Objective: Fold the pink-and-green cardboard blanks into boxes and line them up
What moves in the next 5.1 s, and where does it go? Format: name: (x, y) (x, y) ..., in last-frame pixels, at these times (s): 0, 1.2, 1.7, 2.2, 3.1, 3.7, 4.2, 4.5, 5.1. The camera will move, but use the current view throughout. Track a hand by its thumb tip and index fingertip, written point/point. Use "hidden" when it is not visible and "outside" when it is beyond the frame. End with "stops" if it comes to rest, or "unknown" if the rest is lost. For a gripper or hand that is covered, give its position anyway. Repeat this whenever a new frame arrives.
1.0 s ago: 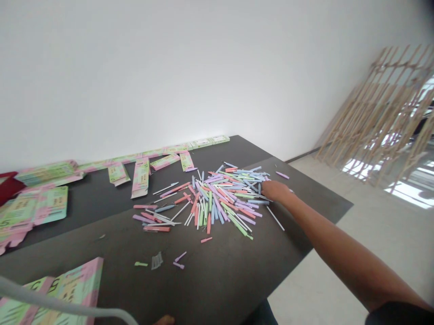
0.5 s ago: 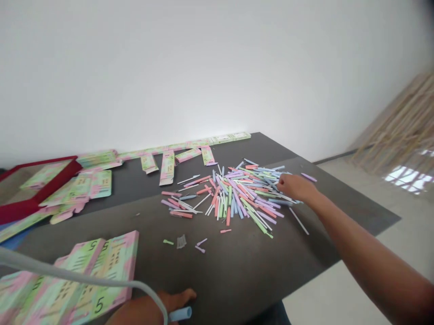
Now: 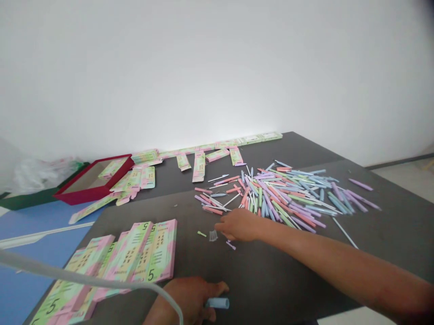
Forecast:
small blue pen clicker piece: hidden (219, 231) (220, 231) (223, 225) (228, 215) hidden hidden hidden (225, 236)
right hand: (225, 235)/(222, 232) (224, 228)/(224, 231) (225, 229)/(225, 230) (223, 231)/(218, 227) (233, 219)/(222, 215) (230, 217)/(226, 216) (230, 226)/(222, 226) (232, 233)/(224, 234) (233, 237)/(231, 236)

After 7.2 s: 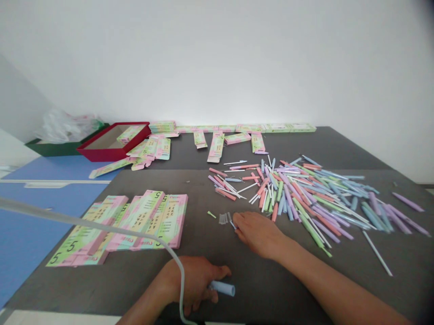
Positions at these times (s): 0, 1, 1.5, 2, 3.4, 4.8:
light blue pen barrel: (222, 288) (222, 286) (222, 286) (224, 287) (221, 285) (226, 222)
small blue pen clicker piece: (233, 225) (233, 224) (230, 226) (230, 226) hidden (244, 199)
left hand: (209, 300)/(230, 283) (209, 298)/(229, 282) (212, 299)/(228, 281) (210, 299)/(226, 285) (210, 300)/(228, 279) (223, 242)/(223, 198)
right hand: (238, 230)/(237, 227) (238, 229)/(236, 226) (238, 230)/(237, 222) (232, 229)/(224, 206) (233, 213)/(232, 211) (240, 202)/(239, 205)

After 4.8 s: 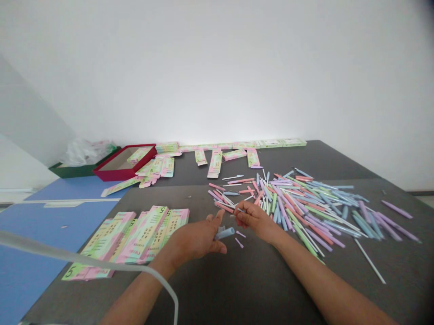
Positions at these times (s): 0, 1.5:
right hand: (236, 214)/(235, 216) (228, 230)/(218, 228)

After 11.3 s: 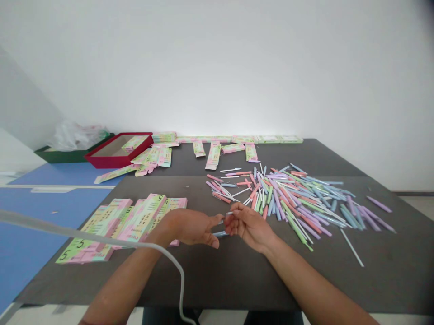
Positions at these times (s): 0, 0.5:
small blue pen clicker piece: (229, 213) (250, 202)
left hand: (219, 248)/(221, 217) (208, 252)/(219, 221)
right hand: (233, 211)/(234, 212) (246, 208)/(246, 205)

